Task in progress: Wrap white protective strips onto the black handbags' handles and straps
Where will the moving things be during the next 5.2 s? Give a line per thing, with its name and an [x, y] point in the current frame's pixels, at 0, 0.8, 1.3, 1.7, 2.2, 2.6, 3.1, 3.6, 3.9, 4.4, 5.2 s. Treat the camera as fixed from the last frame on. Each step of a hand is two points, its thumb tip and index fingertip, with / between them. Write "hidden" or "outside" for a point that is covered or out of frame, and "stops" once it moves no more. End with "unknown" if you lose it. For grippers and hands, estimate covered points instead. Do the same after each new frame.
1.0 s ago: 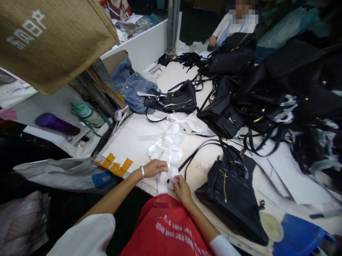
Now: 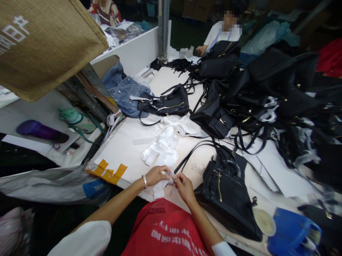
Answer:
right hand: [175, 176]/[175, 181] [193, 208]/[193, 205] [188, 183]/[187, 182] [186, 177]/[186, 177] [186, 177]/[186, 180] [187, 177]/[187, 179] [187, 178]/[187, 180] [186, 178]/[185, 180] [186, 177]/[186, 179] [186, 174]/[186, 176] [187, 174]/[186, 177]

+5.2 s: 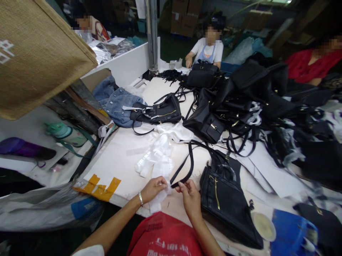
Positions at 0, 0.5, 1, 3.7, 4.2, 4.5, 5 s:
black handbag with gold zipper: [226, 199] [226, 200] [227, 199] [243, 199] [236, 196] [228, 196] [227, 199]
translucent white protective sleeve: [166, 189] [168, 190] [171, 180] hidden [185, 163] [177, 159] [172, 156]
left hand: [167, 186]/[166, 187] [168, 186]/[168, 188] [173, 182]/[173, 181] unknown
right hand: [182, 184]/[182, 186] [179, 185]/[180, 188] [183, 179]/[183, 179] [196, 168]/[193, 165] [190, 162]/[188, 159] [185, 154]/[185, 156] [178, 181]/[177, 173]

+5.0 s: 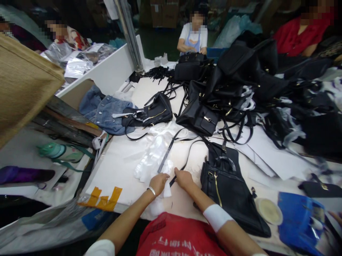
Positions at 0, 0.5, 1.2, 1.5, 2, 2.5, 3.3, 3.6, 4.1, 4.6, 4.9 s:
translucent white protective sleeve: [166, 188] [163, 188] [168, 189] [167, 188] [171, 190] [172, 191] [174, 191] [168, 192] [170, 189] [167, 191] [167, 192]
left hand: [167, 179]/[170, 178] [162, 169]/[166, 173] [169, 181]/[169, 183] [169, 185]/[167, 188] [173, 187]/[171, 188] [176, 187]/[172, 193] [174, 187]/[171, 194] [169, 188]/[169, 191] [170, 188]/[167, 190] [168, 184]/[168, 187] [166, 185]/[165, 189]
right hand: [177, 180]/[175, 173] [169, 185]/[169, 184] [175, 187]/[175, 190] [173, 189]/[172, 180] [176, 184]/[177, 188] [178, 187]/[177, 188] [177, 185]/[178, 191] [174, 189]/[175, 191] [175, 182]/[175, 187] [171, 187]/[173, 191] [176, 187]/[177, 187]

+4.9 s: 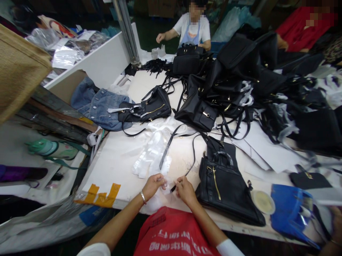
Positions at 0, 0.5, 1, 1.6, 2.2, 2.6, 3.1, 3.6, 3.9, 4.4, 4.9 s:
black handbag with gold zipper: [226, 186] [225, 186] [226, 185] [226, 184] [226, 184] [226, 184] [224, 179] [223, 172] [222, 173] [223, 169] [222, 167]
translucent white protective sleeve: [167, 187] [163, 186] [161, 186] [162, 187] [165, 187] [165, 186] [166, 182] [168, 175] [171, 172] [168, 174] [168, 172]
left hand: [167, 180]/[166, 184] [163, 179]/[162, 182] [160, 179]/[160, 183] [162, 179]/[162, 183] [167, 181]/[167, 184] [166, 178]/[167, 182] [166, 172]/[167, 175] [174, 162]/[174, 162] [189, 153]/[188, 153] [173, 155]/[173, 157] [171, 146]/[171, 147]
right hand: [176, 182]/[177, 182] [178, 185]/[178, 184] [178, 179]/[177, 180] [177, 182]/[176, 183] [173, 181]/[172, 180] [176, 178]/[175, 178] [179, 170]/[179, 171] [188, 159]/[187, 163] [203, 155]/[200, 158] [184, 158]/[180, 153] [183, 160]/[180, 156]

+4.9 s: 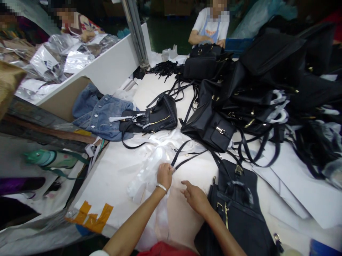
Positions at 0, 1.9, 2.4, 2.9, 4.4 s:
black handbag with gold zipper: [238, 215] hidden hidden outside hidden
translucent white protective sleeve: [165, 206] [186, 221] [205, 219] outside hidden
left hand: [172, 170]/[172, 171] [165, 183]/[171, 182] [162, 172]/[168, 167] [169, 184]/[169, 172] unknown

